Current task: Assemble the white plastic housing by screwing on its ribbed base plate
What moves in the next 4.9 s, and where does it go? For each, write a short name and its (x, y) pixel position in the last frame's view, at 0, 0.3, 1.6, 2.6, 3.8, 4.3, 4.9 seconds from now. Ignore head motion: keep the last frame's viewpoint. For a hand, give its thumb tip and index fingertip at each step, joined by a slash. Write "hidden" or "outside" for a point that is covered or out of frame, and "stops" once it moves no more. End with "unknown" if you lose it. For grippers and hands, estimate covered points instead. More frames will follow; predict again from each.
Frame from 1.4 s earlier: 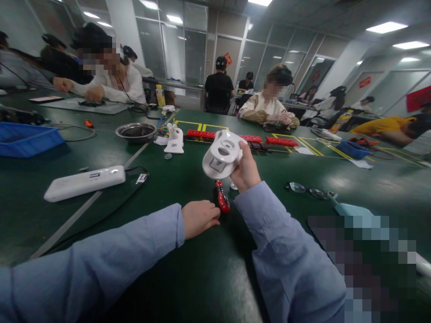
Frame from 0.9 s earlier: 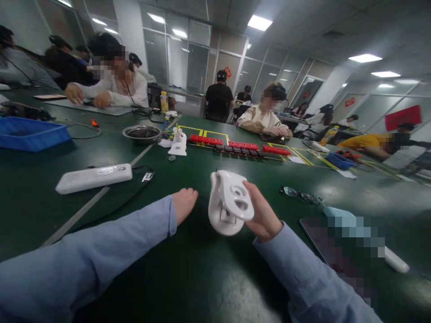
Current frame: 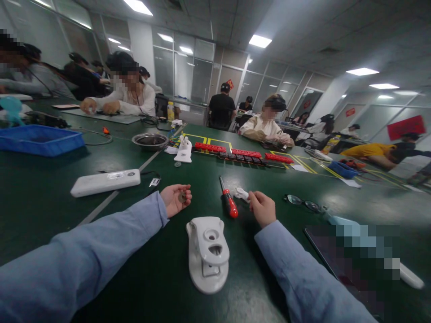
small white two-pronged hinge bracket: (241, 194) hidden (242, 186) (216, 227) stops
round metal washer: hidden hidden hidden hidden hidden (205, 222) (244, 204)
left hand: (187, 187)/(190, 186) (194, 171)/(202, 176) (191, 179)/(196, 178) (198, 185)/(204, 186) (195, 178)/(201, 176) (221, 200)/(234, 195) (180, 189)/(184, 183)
right hand: (249, 192)/(249, 202) (224, 185)/(222, 188) (238, 189)/(244, 189) (219, 251)/(207, 216) (245, 227)/(228, 222) (210, 222)/(209, 214) (253, 206)/(255, 209)

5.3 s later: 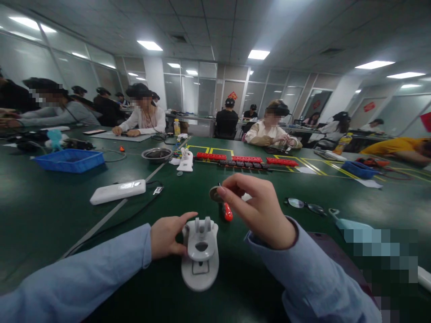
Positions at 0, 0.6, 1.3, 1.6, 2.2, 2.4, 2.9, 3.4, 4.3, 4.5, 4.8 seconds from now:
white plastic housing with ribbed base: (201, 255) (206, 206) (204, 207) (207, 212) (204, 231) stops
red and black screwdriver: (226, 210) (226, 210) (226, 210) (226, 210) (226, 210) (226, 210) (223, 194) (237, 204) (236, 175) stops
small white two-pronged hinge bracket: (203, 225) (206, 183) (202, 182) (204, 184) hidden hidden hidden hidden hidden hidden hidden
round metal washer: (215, 193) (209, 194) (204, 201) hidden hidden hidden hidden hidden hidden hidden hidden
left hand: (191, 246)/(196, 216) (203, 200)/(193, 208) (201, 204)/(194, 208) (202, 204)/(195, 208) (199, 204)/(188, 210) (189, 188)/(192, 195) (192, 191)/(194, 187) (180, 194)/(183, 193) (205, 182)/(204, 178) (206, 184)/(205, 178) (206, 187)/(206, 179)
right hand: (217, 191)/(221, 196) (215, 195)/(214, 196) (212, 201)/(211, 189) (215, 205)/(209, 190) (208, 216)/(206, 203) (223, 190)/(225, 191) (224, 201)/(223, 193) (241, 196)/(239, 191) (238, 171)/(234, 179) (235, 174)/(235, 181) (233, 176)/(234, 181)

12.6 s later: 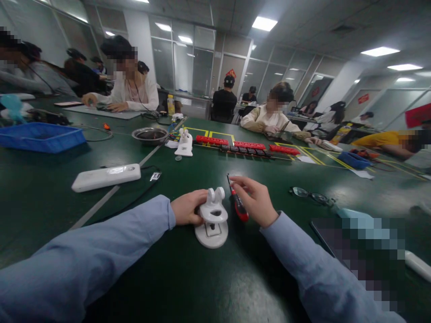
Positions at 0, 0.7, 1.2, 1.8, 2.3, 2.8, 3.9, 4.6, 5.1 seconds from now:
white plastic housing with ribbed base: (212, 223) (212, 223) (207, 216) (215, 180) (215, 169) (209, 212) (210, 225) stops
small white two-pronged hinge bracket: (215, 196) (237, 174) (241, 184) (256, 193) (256, 193) (256, 193) (256, 193) (252, 185) (218, 189)
left hand: (203, 220)/(219, 201) (205, 222)/(218, 193) (206, 216)/(205, 176) (184, 161)/(199, 160) (210, 170)/(215, 168) unknown
right hand: (234, 186)/(227, 180) (233, 155)/(229, 174) (237, 170)/(235, 175) (228, 162)/(219, 163) (224, 161)/(232, 156) (220, 184)/(221, 179) (202, 182)/(206, 178) (246, 184)/(253, 187) (212, 194)/(211, 186)

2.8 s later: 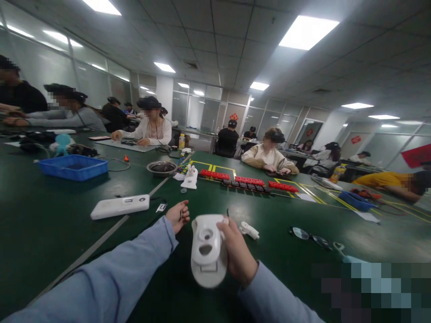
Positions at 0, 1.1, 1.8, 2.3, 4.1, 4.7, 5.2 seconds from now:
white plastic housing with ribbed base: (209, 249) (209, 263) stops
small white two-pronged hinge bracket: (249, 231) (249, 231) (250, 223) (218, 225) hidden (216, 233) (216, 233)
right hand: (220, 221)/(221, 216) (205, 218)/(208, 215) (245, 222)/(252, 225) (213, 230)/(211, 222) (208, 217)/(207, 234) unknown

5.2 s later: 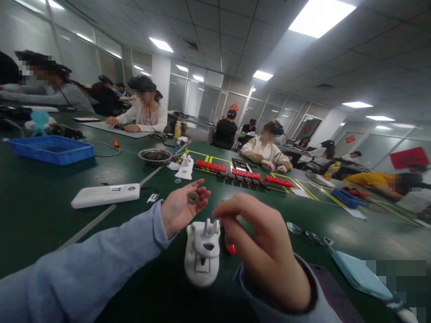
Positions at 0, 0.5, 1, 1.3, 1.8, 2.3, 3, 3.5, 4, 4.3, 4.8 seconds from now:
white plastic housing with ribbed base: (203, 254) (203, 254) (205, 253) (205, 226) (202, 228) (205, 230) (204, 255) stops
red and black screwdriver: (230, 245) (230, 245) (230, 245) (230, 245) (230, 245) (228, 237) (227, 229) (259, 209) (321, 265) (308, 266) (279, 242)
small white two-pronged hinge bracket: (211, 228) (211, 228) (211, 229) (204, 202) (202, 202) (206, 204) hidden hidden hidden hidden hidden
round metal washer: (193, 197) (205, 205) (237, 193) (224, 218) (203, 218) (205, 221) hidden hidden hidden hidden hidden
small black screw: hidden hidden hidden hidden hidden hidden hidden hidden (225, 205) (209, 224) (210, 222)
left hand: (196, 188)/(201, 183) (198, 191)/(205, 183) (194, 249)/(204, 225) (201, 217)/(191, 226) (199, 225)/(192, 230) (200, 226)/(193, 233) (178, 217)/(179, 205) (183, 207)/(185, 201) unknown
right hand: (216, 231)/(202, 227) (203, 208)/(206, 205) (238, 197)/(239, 184) (224, 221)/(222, 221) (209, 223)/(211, 223) (212, 227)/(209, 215) (222, 227)/(226, 223) (257, 204)/(247, 194) (286, 230)/(281, 221) (279, 242)/(272, 226) (278, 243)/(270, 229)

